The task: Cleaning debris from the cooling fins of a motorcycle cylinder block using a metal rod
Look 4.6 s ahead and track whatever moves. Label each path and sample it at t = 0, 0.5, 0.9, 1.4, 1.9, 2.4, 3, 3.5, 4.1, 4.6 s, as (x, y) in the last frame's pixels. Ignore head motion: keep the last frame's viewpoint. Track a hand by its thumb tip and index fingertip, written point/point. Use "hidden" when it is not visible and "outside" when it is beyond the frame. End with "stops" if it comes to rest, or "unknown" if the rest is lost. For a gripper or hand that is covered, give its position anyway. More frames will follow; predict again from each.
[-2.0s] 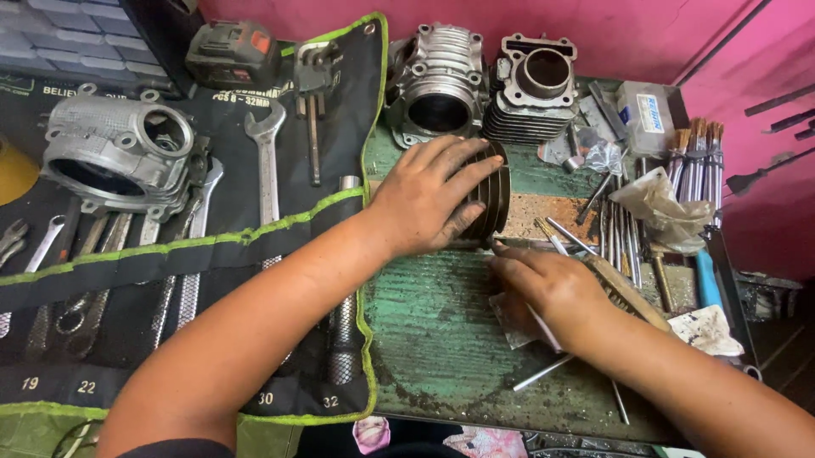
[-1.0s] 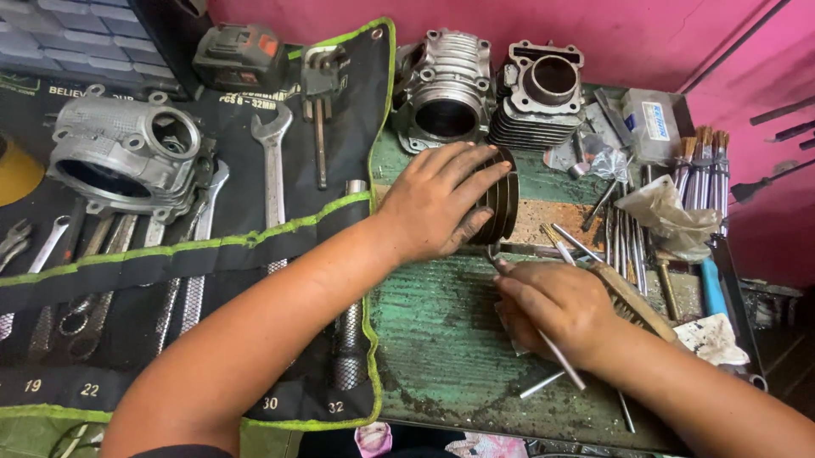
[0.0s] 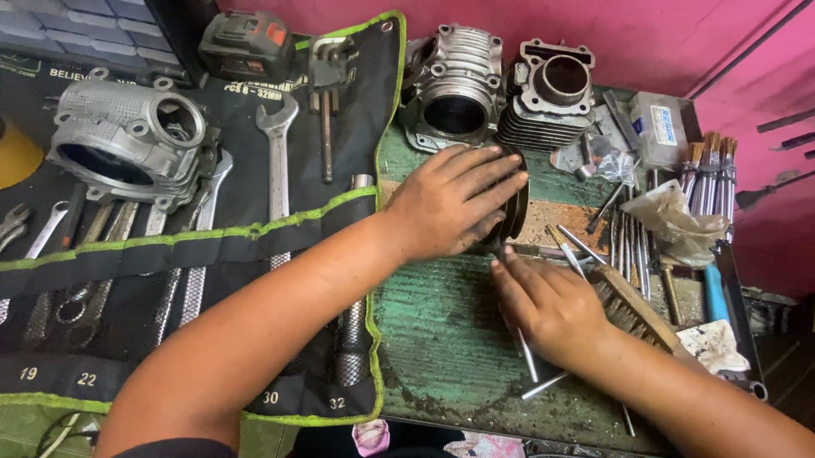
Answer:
thin metal scraping rod: (518, 321) (525, 319) (522, 314) (531, 311) (533, 307) (549, 309) (536, 310) (520, 316) (535, 323) (535, 325)
right hand: (502, 282)/(492, 266) (507, 285)/(498, 269) (503, 288)/(497, 273) (512, 297)/(497, 273) (506, 292)/(495, 276) (519, 300)/(524, 269) (509, 292)/(520, 283) (506, 297)/(498, 272) (508, 303)/(504, 284) (504, 303)/(507, 284)

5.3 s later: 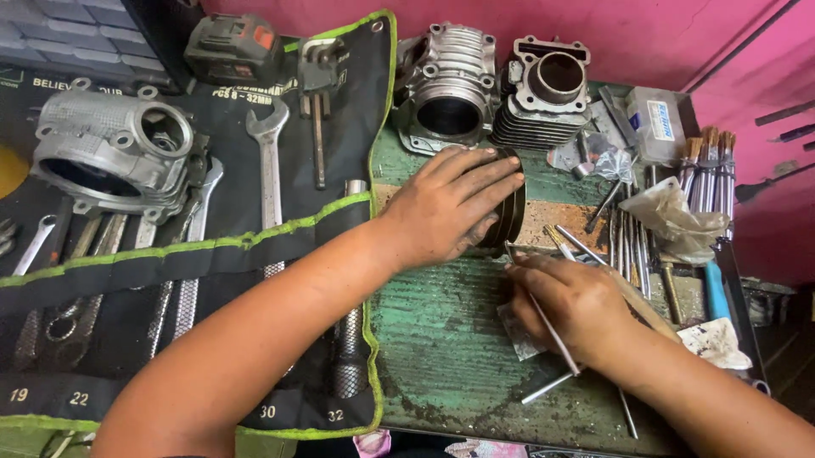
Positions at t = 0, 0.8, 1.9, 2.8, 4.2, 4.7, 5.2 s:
thin metal scraping rod: (541, 312) (525, 318) (528, 324) (514, 323) (504, 325) (511, 316) (504, 318)
right hand: (514, 292)/(514, 277) (498, 294)/(492, 274) (496, 299)/(492, 284) (484, 297)/(479, 283) (481, 299)/(485, 295) (480, 289)/(483, 282) (475, 293)/(483, 287)

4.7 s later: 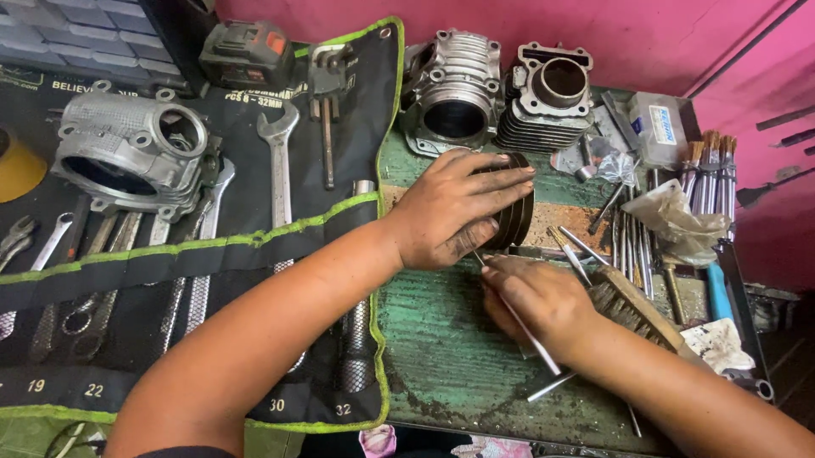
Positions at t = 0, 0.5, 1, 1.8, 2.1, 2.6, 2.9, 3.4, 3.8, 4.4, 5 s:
thin metal scraping rod: (514, 313) (508, 316) (508, 317) (526, 324) (549, 282) (547, 285) (539, 310) (538, 323) (574, 301) (573, 278) (541, 291)
left hand: (494, 229)/(531, 189) (495, 231)/(530, 189) (495, 232)/(533, 188) (492, 230)/(530, 189) (491, 215)/(474, 141) (494, 208)/(447, 150) (456, 172)/(460, 150) (461, 176)/(463, 152) (456, 176)/(465, 154) (457, 193)/(452, 175) (473, 187)/(474, 157)
right hand: (484, 287)/(487, 280) (479, 291)/(487, 286) (479, 295)/(488, 286) (497, 295)/(495, 287) (527, 264)/(521, 243) (522, 268)/(512, 251) (515, 278)/(510, 265) (510, 290)/(507, 278) (538, 276)/(532, 255) (532, 256)/(527, 232) (514, 254)/(501, 239)

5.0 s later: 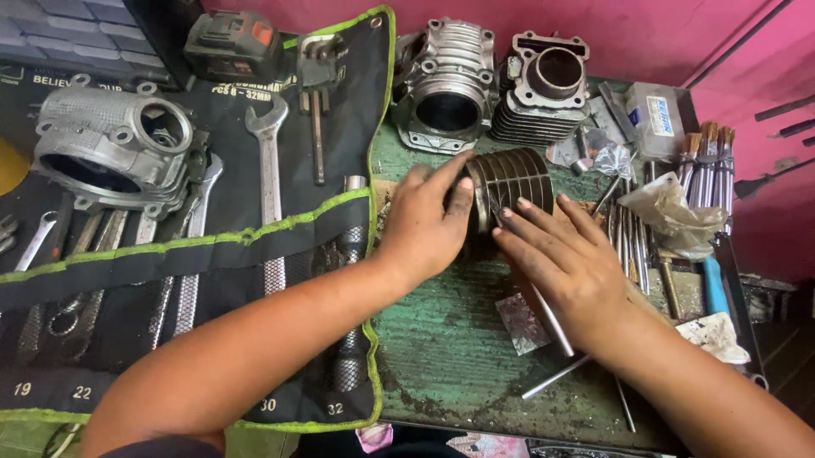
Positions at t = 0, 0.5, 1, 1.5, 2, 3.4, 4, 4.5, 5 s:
thin metal scraping rod: (534, 289) (562, 295) (549, 318) (543, 311) (538, 303) (539, 300) (544, 271) (568, 265) (545, 270)
left hand: (465, 183)/(466, 152) (479, 257)/(516, 163) (480, 254)/(516, 167) (485, 254)/(511, 163) (478, 253)/(513, 164) (473, 250)/(514, 158) (472, 249)/(510, 152) stops
right hand: (507, 251)/(494, 236) (518, 267)/(507, 251) (508, 284)/(504, 269) (520, 275)/(503, 267) (520, 271)/(497, 257) (518, 259)/(502, 249) (505, 240)/(508, 224) (518, 228)/(521, 221) (502, 237)/(506, 230)

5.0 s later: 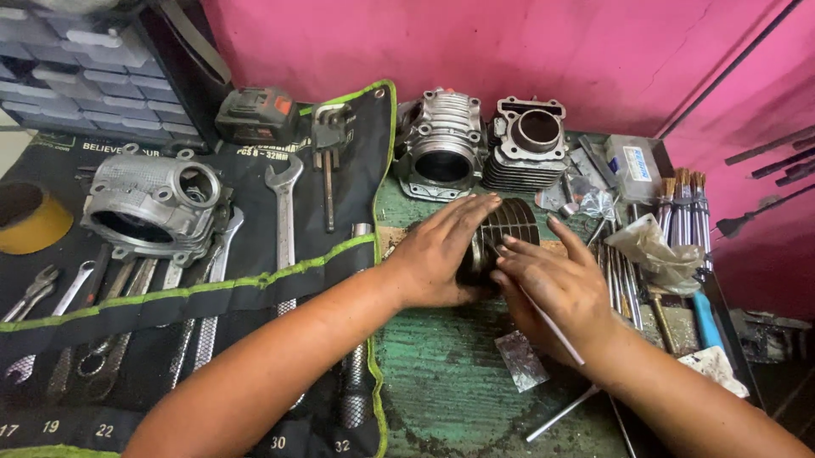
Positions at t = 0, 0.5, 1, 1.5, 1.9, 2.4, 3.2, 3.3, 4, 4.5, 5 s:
thin metal scraping rod: (535, 305) (544, 295) (544, 294) (554, 295) (558, 293) (583, 268) (578, 252) (579, 250) (629, 242) (620, 243) (580, 289)
left hand: (474, 287)/(495, 202) (473, 290)/(495, 206) (475, 290)/(494, 205) (473, 289)/(494, 203) (491, 293)/(497, 204) (483, 296)/(498, 215) (489, 247)/(489, 247) (488, 247)/(488, 247) (472, 231)/(472, 249) (473, 221)/(472, 249) (496, 310)/(496, 200)
right hand: (494, 276)/(497, 270) (502, 264)/(502, 260) (503, 267)/(500, 263) (506, 274)/(502, 271) (506, 284)/(506, 271) (519, 266)/(510, 256) (534, 246)/(524, 254) (534, 243)/(523, 250) (598, 222)/(572, 229) (587, 222)/(565, 233) (545, 259)/(544, 260)

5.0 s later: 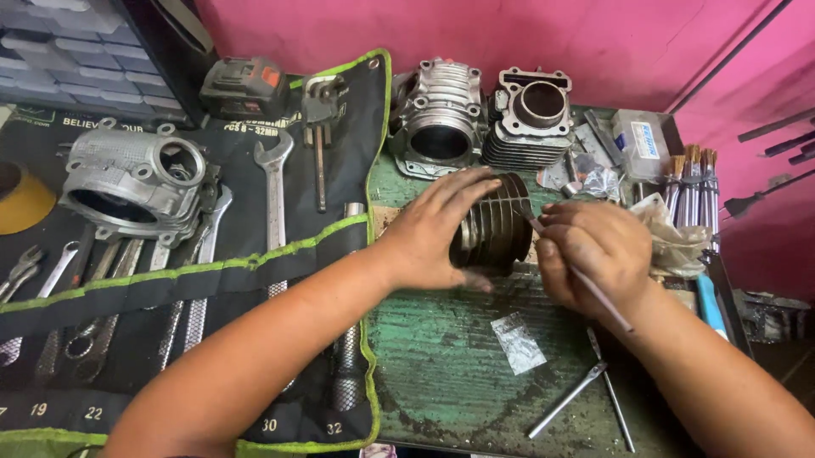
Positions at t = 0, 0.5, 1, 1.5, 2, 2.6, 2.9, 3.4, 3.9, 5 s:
thin metal scraping rod: (579, 274) (553, 278) (570, 301) (564, 276) (554, 283) (533, 294) (530, 313) (527, 326) (542, 304) (542, 277)
left hand: (492, 295)/(494, 179) (478, 270)/(486, 180) (480, 271)/(486, 182) (482, 274)/(493, 182) (479, 275)/(496, 185) (476, 272)/(492, 183) (480, 271)/(492, 186) (485, 273)/(494, 186) (480, 274)/(491, 186) (477, 274)/(490, 181)
right hand: (544, 242)/(543, 244) (515, 251)/(514, 245) (525, 273)/(517, 275) (513, 258)/(519, 270) (512, 261)/(518, 263) (493, 267)/(496, 254) (492, 282)/(494, 270) (492, 294)/(496, 295) (504, 270)/(505, 271) (506, 251)/(499, 245)

